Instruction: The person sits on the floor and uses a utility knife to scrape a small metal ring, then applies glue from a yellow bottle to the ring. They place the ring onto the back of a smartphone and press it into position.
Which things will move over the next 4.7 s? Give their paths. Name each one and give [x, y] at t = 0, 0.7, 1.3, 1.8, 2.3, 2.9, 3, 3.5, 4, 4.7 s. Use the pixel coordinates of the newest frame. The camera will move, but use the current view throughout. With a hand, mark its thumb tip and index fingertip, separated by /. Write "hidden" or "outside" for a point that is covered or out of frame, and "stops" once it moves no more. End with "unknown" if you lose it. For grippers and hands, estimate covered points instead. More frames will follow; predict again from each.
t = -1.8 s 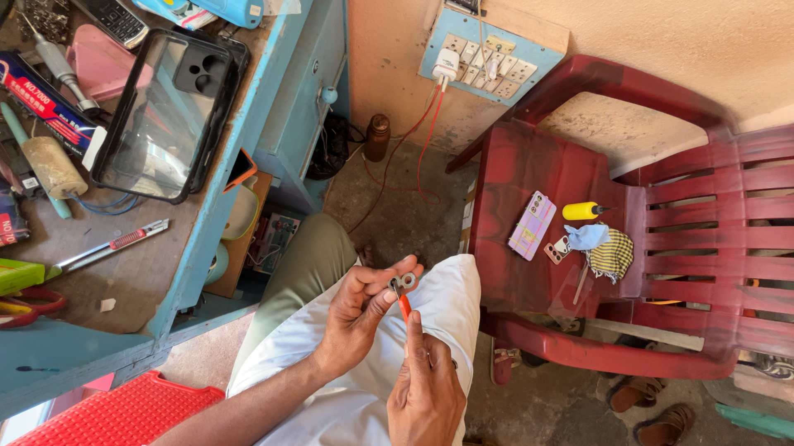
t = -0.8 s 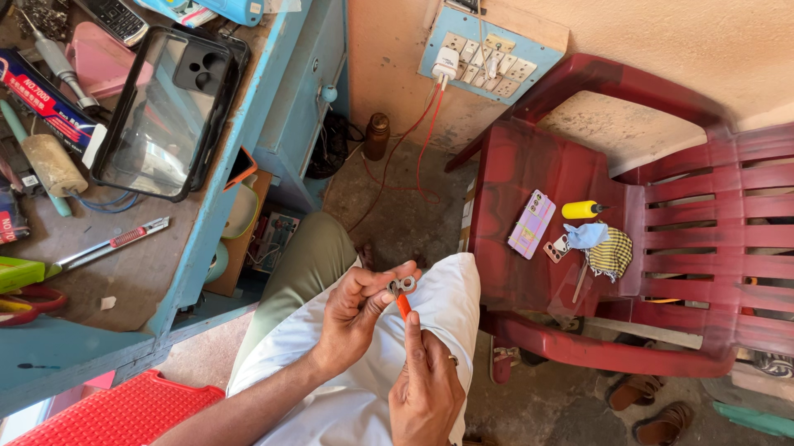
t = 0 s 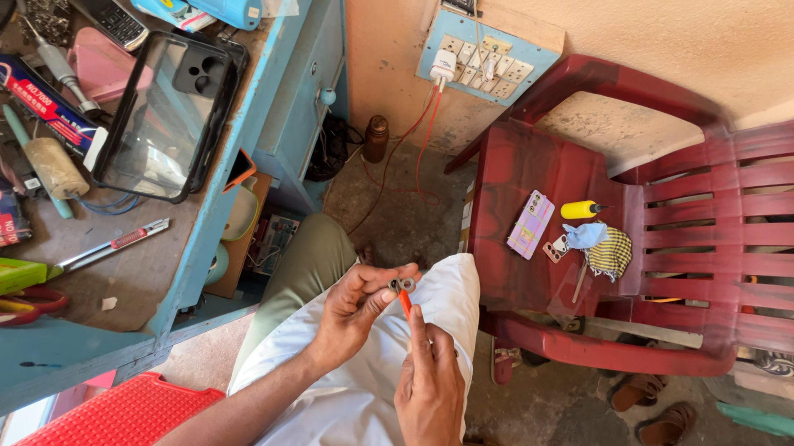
orange utility knife: [406, 305] [405, 306] [404, 306] [403, 306] [402, 307] [403, 306] [403, 306] [433, 325] [456, 298] [564, 267]
small metal double ring: [401, 285] [398, 278] [396, 276] [396, 277] [395, 277] [396, 277] [396, 277] [391, 268] [427, 292] [442, 252]
left hand: [390, 295]/[394, 280] [386, 285]/[393, 268] [387, 287]/[393, 269] [385, 286]/[389, 272] [386, 286]/[389, 272] [387, 286]/[393, 268] [387, 286]/[393, 269] [378, 267]/[392, 252] [429, 291]/[428, 273] [434, 256]/[437, 253]
right hand: [414, 351]/[417, 307] [417, 343]/[419, 314] [415, 348]/[416, 314] [415, 349]/[415, 313] [412, 347]/[414, 314] [413, 348]/[417, 313] [414, 349]/[417, 313] [429, 345]/[441, 318] [431, 308]/[425, 311] [566, 281]/[560, 280]

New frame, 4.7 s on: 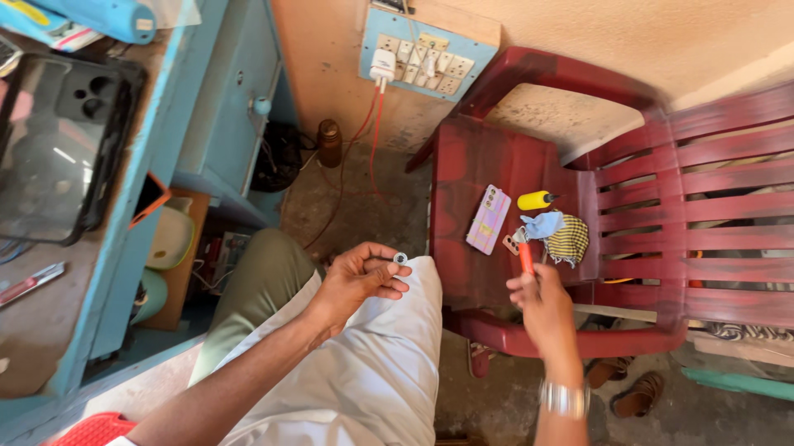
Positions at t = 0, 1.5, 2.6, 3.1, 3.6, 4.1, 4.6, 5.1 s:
orange utility knife: [526, 260] hidden hidden hidden hidden hidden hidden [499, 257]
small metal double ring: [399, 259] [417, 229] [399, 244] [399, 245] [400, 246] [400, 245] [401, 242] [403, 239]
yellow glue bottle: [535, 201] [486, 231] [439, 264] [436, 263] [434, 261] [435, 262] [464, 265] [572, 200]
left hand: [391, 265]/[395, 260] [410, 234]/[411, 239] [393, 250]/[390, 253] unknown
right hand: [528, 275]/[524, 273] [475, 240]/[491, 209] [447, 275]/[445, 236] [454, 273]/[444, 234] [450, 271]/[444, 233] [450, 272]/[445, 233] [456, 275]/[468, 233] [568, 201]/[595, 186]

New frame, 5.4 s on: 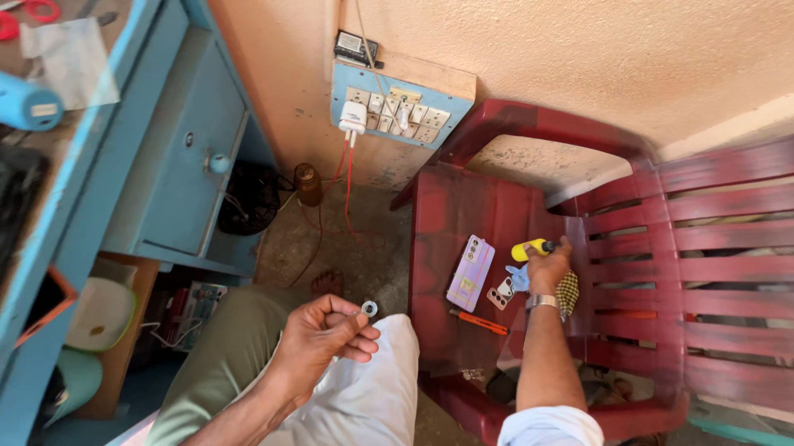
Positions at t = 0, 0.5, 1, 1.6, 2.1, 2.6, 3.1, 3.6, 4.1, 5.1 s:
orange utility knife: [480, 322] [480, 322] [478, 332] [462, 244] [450, 232] [444, 229] [464, 244] [484, 258] [481, 262] [479, 263]
small metal double ring: [368, 308] [387, 295] [420, 269] [435, 251] [434, 245] stops
left hand: [360, 314]/[361, 317] [378, 299]/[379, 303] [411, 270]/[413, 274] [432, 250]/[428, 251] [429, 242]/[428, 243] stops
right hand: [525, 240]/[566, 231] [519, 261]/[560, 262] [482, 341]/[491, 329] [462, 271]/[459, 258] [453, 262]/[451, 246] [451, 257]/[445, 241] [450, 265]/[441, 243] [454, 264]/[442, 243] [453, 269]/[442, 243] [452, 270]/[441, 245]

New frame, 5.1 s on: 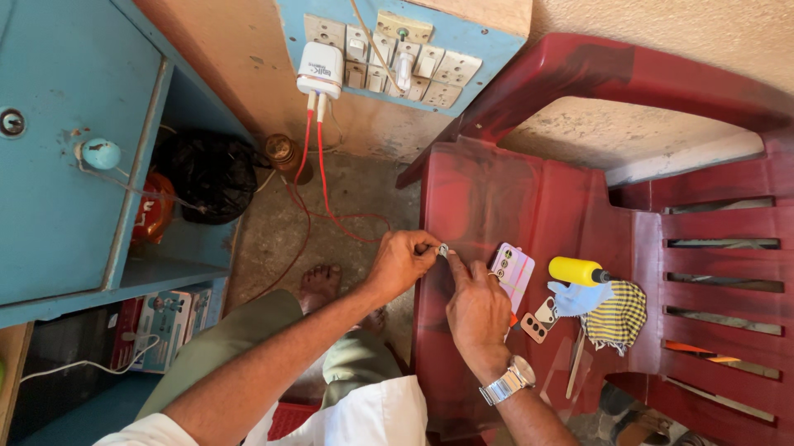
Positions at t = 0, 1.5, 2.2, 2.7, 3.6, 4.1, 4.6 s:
orange utility knife: [511, 320] [506, 324] [501, 328] [499, 336] [502, 333] [504, 332] [486, 305]
right hand: [466, 287]/[453, 252] [462, 284]/[453, 252] [460, 283]/[452, 251] [456, 282]/[452, 249] [454, 280]/[456, 251] [459, 272]/[459, 247] [457, 271]/[461, 250]

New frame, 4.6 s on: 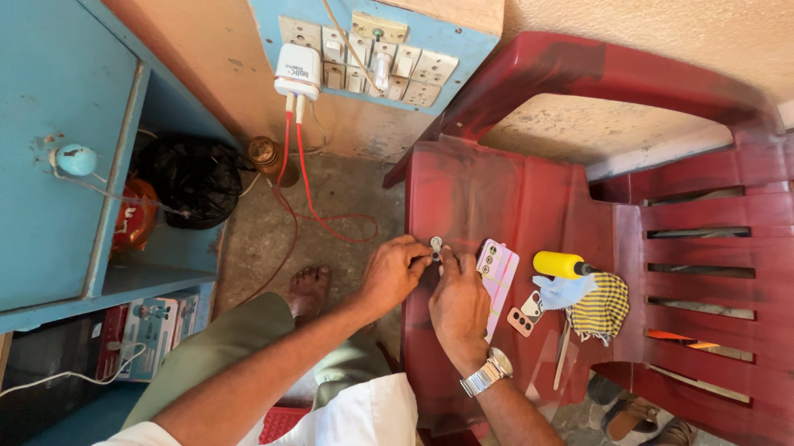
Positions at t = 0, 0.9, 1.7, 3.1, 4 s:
orange utility knife: [472, 301] [442, 259] [470, 272] [493, 315] [454, 254]
left hand: [428, 259]/[430, 251] [432, 259]/[434, 235] [432, 253]/[428, 237] [429, 256]/[428, 242] [442, 247]/[442, 232]

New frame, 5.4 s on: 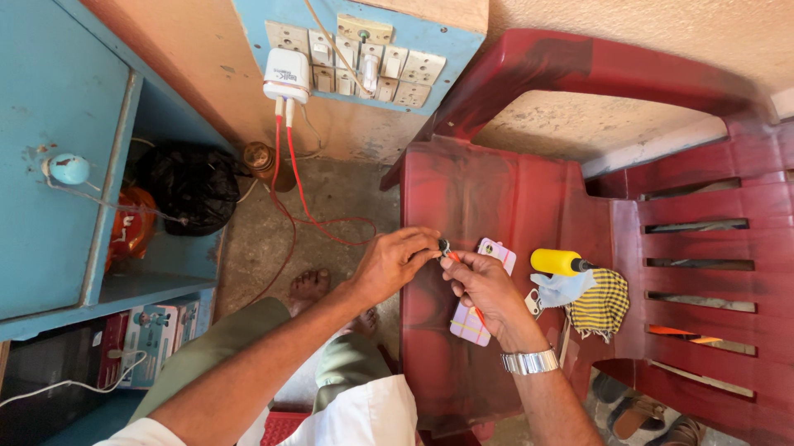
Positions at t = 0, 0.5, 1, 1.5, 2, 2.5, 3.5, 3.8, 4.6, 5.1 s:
orange utility knife: [466, 285] [462, 268] [468, 289] [460, 258] [461, 268] [479, 261] [505, 242] [537, 373] hidden hidden
small metal double ring: [444, 248] [445, 249] [445, 249] [448, 243] [443, 247] [467, 233] [475, 193] stops
left hand: [434, 252]/[435, 243] [434, 252]/[438, 233] [431, 258]/[433, 248] [433, 253]/[436, 233] [430, 257]/[435, 246] [421, 269]/[435, 254] [424, 269]/[431, 262] [435, 282]/[433, 280] [441, 311]/[454, 297] [457, 300]/[462, 278]
right hand: [445, 262]/[441, 266] [447, 262]/[443, 262] [445, 264]/[441, 264] [448, 258]/[443, 258] [444, 261]/[439, 261] [465, 249]/[461, 251] [502, 254]/[510, 230] [523, 321]/[535, 304] [476, 291]/[467, 299] [475, 288]/[467, 297]

